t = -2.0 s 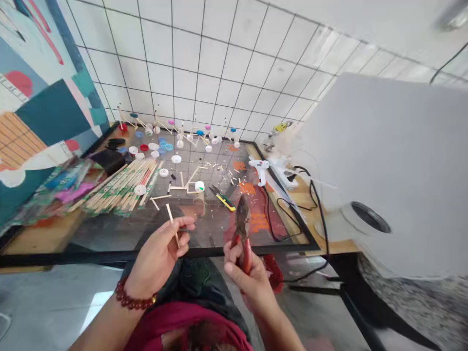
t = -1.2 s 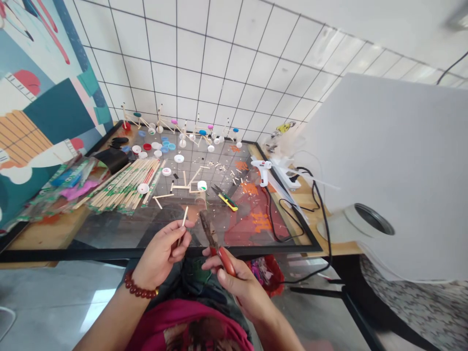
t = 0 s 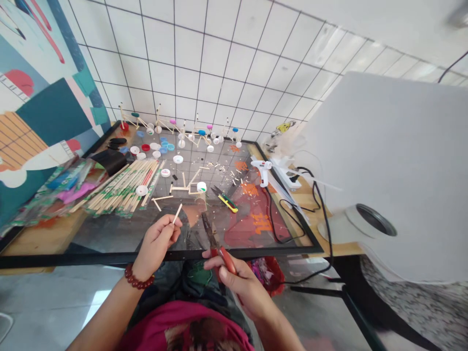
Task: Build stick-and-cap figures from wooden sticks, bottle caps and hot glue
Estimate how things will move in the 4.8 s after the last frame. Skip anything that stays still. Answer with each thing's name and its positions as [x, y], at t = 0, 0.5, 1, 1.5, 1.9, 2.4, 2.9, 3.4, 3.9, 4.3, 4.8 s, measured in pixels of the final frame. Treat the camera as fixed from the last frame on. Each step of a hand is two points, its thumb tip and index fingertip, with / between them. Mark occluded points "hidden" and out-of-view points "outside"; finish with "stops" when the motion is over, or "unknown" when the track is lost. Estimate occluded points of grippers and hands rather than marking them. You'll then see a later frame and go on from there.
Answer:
red-handled pliers: [216, 247] [229, 222] [238, 170] [244, 169] [246, 169] [248, 170] [247, 169] [246, 169] [236, 170] [209, 184] [208, 185]
short wooden stick: [176, 216] [176, 213] [149, 169] [170, 200] [177, 190] [181, 190] [189, 177] [193, 171] [188, 175] [181, 181] [187, 183]
stick figure with white cap head: [189, 187] [189, 187] [189, 187] [189, 187] [189, 187] [192, 185] [196, 173] [200, 167] stops
left hand: [179, 223]/[179, 227] [179, 222]/[180, 223] [165, 175]/[149, 182] [179, 192]/[176, 196] [176, 190]/[176, 187] [178, 187]/[177, 189] [186, 176]/[181, 180] [190, 171]/[185, 173] unknown
right hand: [218, 270]/[206, 268] [230, 248]/[216, 246] [222, 178]/[224, 177] [229, 179]/[230, 179] [230, 178]/[231, 178] [233, 178]/[233, 178] [233, 179]/[232, 178] [232, 180]/[231, 178] [225, 183]/[222, 179] [207, 199]/[199, 194] [211, 200]/[199, 195]

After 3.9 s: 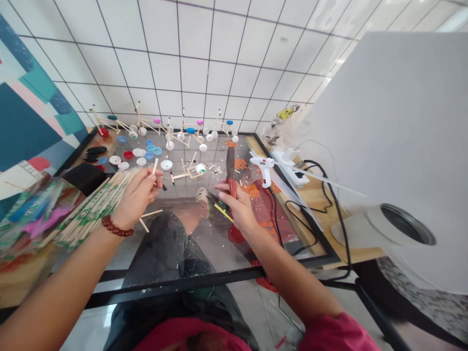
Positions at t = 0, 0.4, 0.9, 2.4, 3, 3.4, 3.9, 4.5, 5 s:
red-handled pliers: [231, 177] [192, 201] [186, 200] [207, 239] [202, 238] [205, 240] [197, 235] [203, 225] [200, 223]
short wooden stick: [176, 186] [166, 197] [173, 200] [187, 231] [185, 234] [185, 233] [183, 223] [184, 211] [182, 208]
right hand: [218, 194]/[215, 189] [197, 220]/[188, 212] [201, 221]/[188, 213] [224, 275]/[211, 258] [216, 272]/[205, 255] [216, 265]/[207, 261] [217, 262]/[213, 264] [219, 238]/[216, 230] [216, 238]/[211, 229]

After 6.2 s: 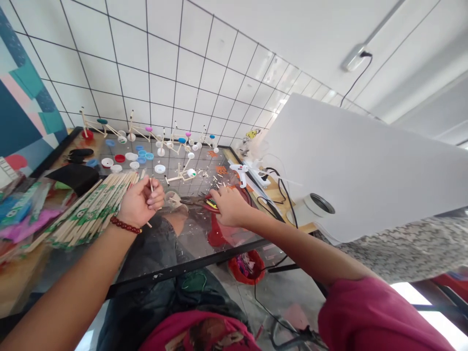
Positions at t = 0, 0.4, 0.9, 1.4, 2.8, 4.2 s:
red-handled pliers: [205, 204] [223, 190] [225, 193] [227, 197] stops
short wooden stick: [152, 186] [153, 187] [181, 199] [185, 196] [187, 200] [175, 203]
white bottle cap with red print: [126, 208] [126, 208] [126, 208] [126, 208] [126, 208] [165, 208]
left hand: [151, 177]/[155, 187] [150, 179]/[152, 178] [183, 195]/[177, 192] [184, 197]/[180, 197] [148, 215]/[148, 211] [170, 207]/[170, 201]
right hand: [217, 214]/[211, 195] [225, 200]/[232, 191] [227, 200]/[233, 195] [191, 200]/[185, 202] [208, 211]/[207, 213] [183, 203]/[177, 205]

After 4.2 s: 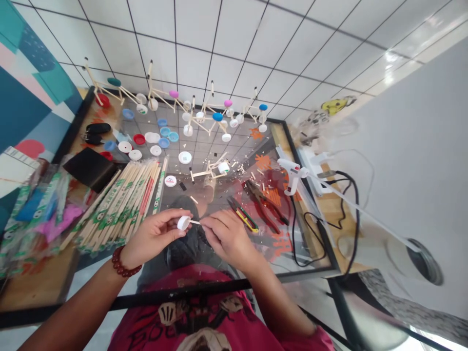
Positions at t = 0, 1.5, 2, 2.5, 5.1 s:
short wooden stick: [196, 222] [207, 218] [204, 217] stops
white bottle cap with red print: [184, 223] [183, 220] [179, 221] [176, 218] [179, 215]
white hot glue gun: [293, 171] [293, 171] [293, 171] [293, 171] [259, 187]
left hand: [189, 229]/[191, 212] [190, 227]/[190, 209] [187, 226]/[187, 213] [181, 213]/[182, 204] [178, 215]/[183, 213]
right hand: [205, 226]/[198, 226] [214, 220]/[210, 223] [210, 220]/[209, 221] [209, 220]/[208, 222] [247, 198]/[249, 191]

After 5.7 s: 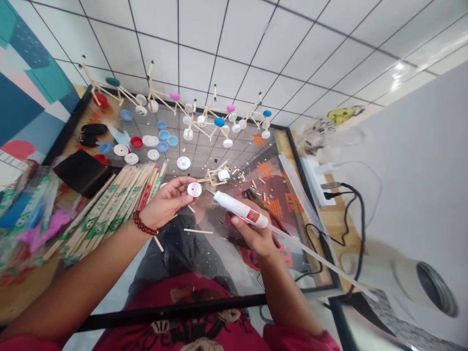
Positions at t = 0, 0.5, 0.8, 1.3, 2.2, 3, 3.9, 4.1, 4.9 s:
white bottle cap with red print: [195, 189] [198, 195] [198, 196] [199, 201] [169, 174] [194, 199] [192, 198] [191, 196] [197, 201]
white hot glue gun: [240, 209] [229, 212] [228, 212] [228, 217] [268, 204] [226, 220] [243, 217] [247, 216] [234, 221]
left hand: [196, 198]/[196, 184] [199, 204]/[199, 190] [199, 204]/[200, 190] [200, 211]/[202, 195] [174, 182]/[169, 170] [192, 199]/[197, 197] [192, 202]/[195, 197] [191, 200]/[192, 194] [198, 204]/[201, 195]
right hand: [231, 219]/[229, 210] [222, 222]/[220, 213] [221, 223]/[219, 213] [223, 227]/[220, 216] [262, 218]/[261, 211] [222, 228]/[219, 217] [234, 227]/[230, 216] [239, 226]/[234, 213] [227, 233]/[222, 222]

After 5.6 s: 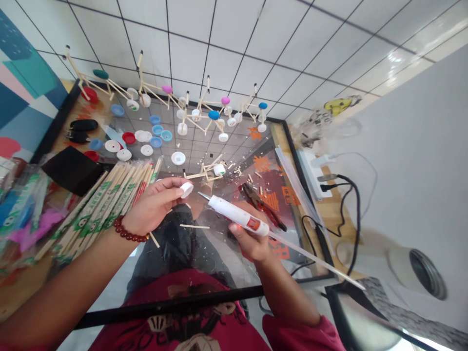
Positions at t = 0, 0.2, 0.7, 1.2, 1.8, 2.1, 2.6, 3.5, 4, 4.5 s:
short wooden stick: [195, 226] [195, 226] [195, 226] [195, 226] [195, 226] [195, 226] [195, 226] [195, 226] [205, 230] [193, 204]
white bottle cap with red print: [186, 189] [183, 188] [187, 193] [189, 198] [177, 182] [163, 170] [180, 195] [173, 206] [171, 206] hidden
white hot glue gun: [237, 214] [236, 214] [224, 214] [225, 216] [262, 195] [289, 176] [286, 177] [284, 177] [276, 177] [250, 203]
left hand: [189, 192]/[189, 186] [188, 194]/[187, 180] [185, 195]/[194, 190] [187, 199]/[196, 195] [178, 188]/[177, 163] [169, 179]/[161, 152] [181, 198]/[185, 180] [171, 207]/[178, 205] [193, 224]/[200, 233] [201, 200]/[195, 196]
right hand: [229, 226]/[223, 213] [228, 225]/[223, 213] [219, 225]/[214, 213] [219, 226]/[214, 214] [257, 207]/[255, 199] [276, 181]/[275, 180] [278, 180]/[276, 181] [273, 182]/[276, 183] [268, 182]/[268, 180] [244, 211]/[242, 204]

